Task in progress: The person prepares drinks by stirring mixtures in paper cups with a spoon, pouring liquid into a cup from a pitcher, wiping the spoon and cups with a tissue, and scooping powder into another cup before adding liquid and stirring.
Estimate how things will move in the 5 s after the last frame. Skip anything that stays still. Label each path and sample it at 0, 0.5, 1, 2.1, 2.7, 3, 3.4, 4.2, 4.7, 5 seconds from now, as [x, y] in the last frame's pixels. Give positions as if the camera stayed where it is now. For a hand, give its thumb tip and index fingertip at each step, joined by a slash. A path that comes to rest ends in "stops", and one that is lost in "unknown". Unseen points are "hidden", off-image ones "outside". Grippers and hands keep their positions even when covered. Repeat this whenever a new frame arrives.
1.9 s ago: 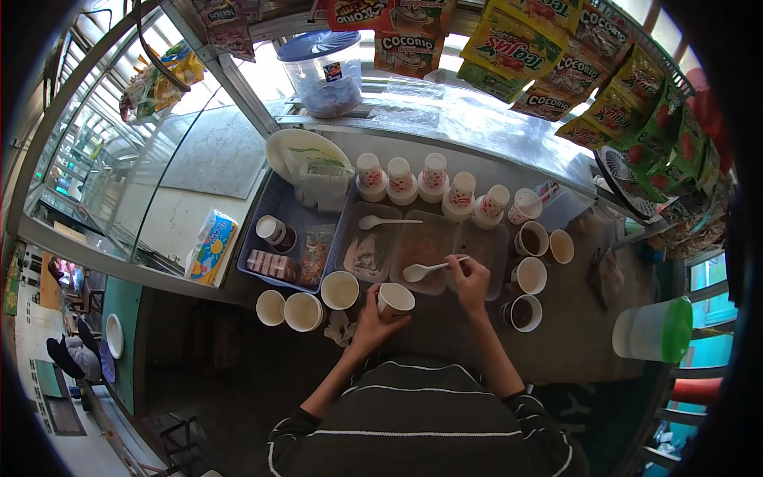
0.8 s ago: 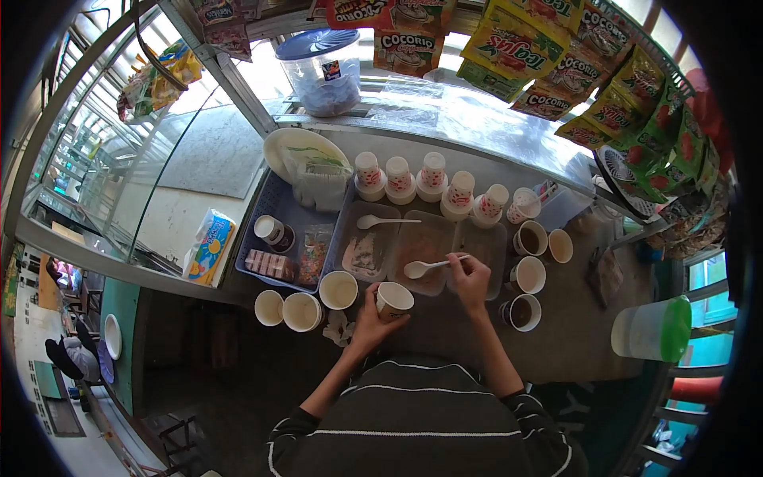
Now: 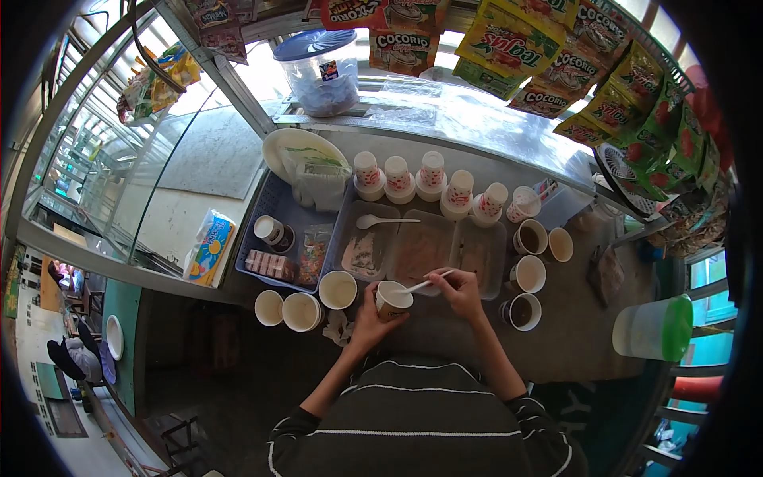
white plastic spoon: [421, 285] [424, 269] [424, 279] [423, 270] [423, 268] [421, 276] [417, 289] [411, 306] [440, 276] [425, 269]
right hand: [434, 275]/[428, 276] [443, 258]/[444, 258] [443, 267]/[438, 267] [443, 259]/[443, 260] [445, 256]/[443, 259] [446, 262]/[440, 264] [439, 281]/[434, 279] [418, 317]/[419, 311] [465, 282]/[464, 279] [448, 265]/[446, 267]

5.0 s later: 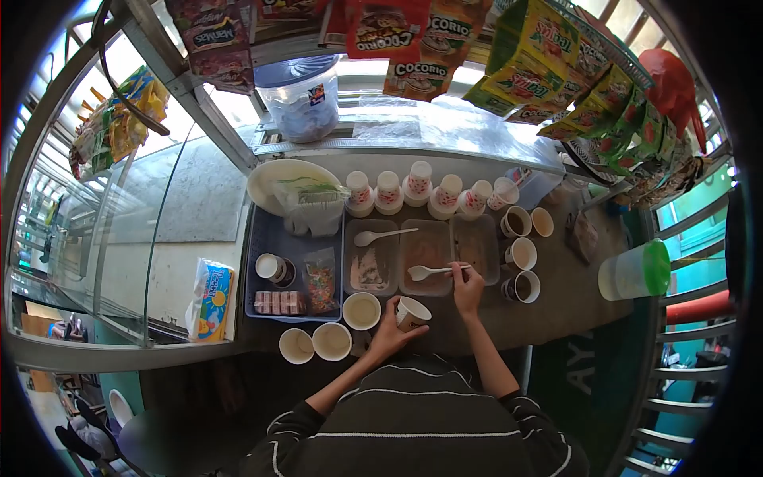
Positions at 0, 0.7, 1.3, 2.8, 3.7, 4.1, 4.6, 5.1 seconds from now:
paper cup: [411, 314] [415, 306] [493, 307] [585, 295] [579, 299] [573, 304] stops
white plastic spoon: [434, 271] [444, 297] [524, 304] [594, 295] [589, 305] [580, 309] hidden hidden
clear pitcher with green lid: [635, 271] [635, 271] [635, 271] [632, 271] [624, 277] [615, 280] [610, 281] [608, 282]
left hand: [425, 328]/[401, 297] [426, 322]/[406, 288] [498, 325]/[489, 289] [583, 312]/[585, 278] [578, 316]/[580, 285] [572, 320]/[574, 290] stops
right hand: [455, 263]/[451, 264] [461, 290]/[455, 290] [532, 304]/[529, 301] [660, 282]/[663, 278] [655, 266]/[639, 247] [639, 274]/[628, 254] [626, 277]/[618, 257] [621, 280]/[614, 258]

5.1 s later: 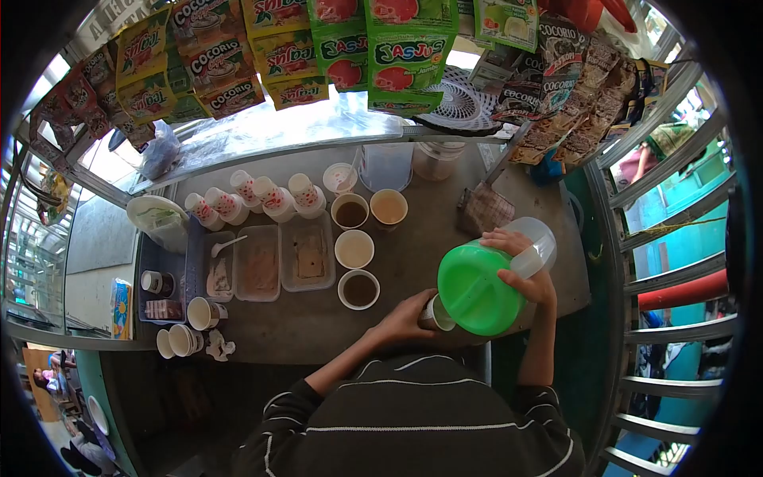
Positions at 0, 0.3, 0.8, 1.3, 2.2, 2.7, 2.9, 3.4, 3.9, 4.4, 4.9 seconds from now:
paper cup: [438, 314] [440, 313] [441, 311] [445, 311] [435, 293] [422, 296] stops
white plastic spoon: hidden hidden hidden hidden [450, 299] [436, 300] [433, 301] [429, 302] [426, 295] [427, 300] [428, 291]
clear pitcher with green lid: [494, 278] [499, 276] [501, 277] [505, 276] [570, 243] stops
left hand: [437, 334]/[440, 291] [438, 334]/[444, 290] [438, 333]/[446, 287] [439, 331]/[450, 287] [439, 318]/[434, 270] [428, 318]/[419, 276] [428, 316]/[415, 278] [425, 311]/[413, 278] stops
right hand: [499, 277]/[488, 243] [510, 272]/[497, 239] [516, 273]/[501, 240] [523, 269]/[508, 237] [615, 235]/[602, 217] [580, 282]/[591, 279] [555, 259]/[598, 278] [431, 313]/[434, 295] [430, 300]/[435, 302] [429, 301]/[434, 306] [438, 291]/[437, 292]

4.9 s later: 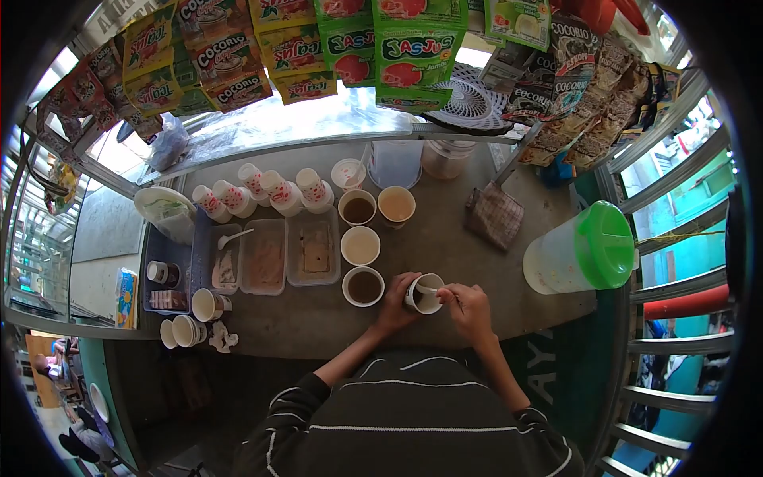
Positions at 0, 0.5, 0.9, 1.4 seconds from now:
right hand: [443, 291]/[441, 292] [444, 292]/[447, 292] [445, 287]/[442, 290] [433, 303]/[437, 308]

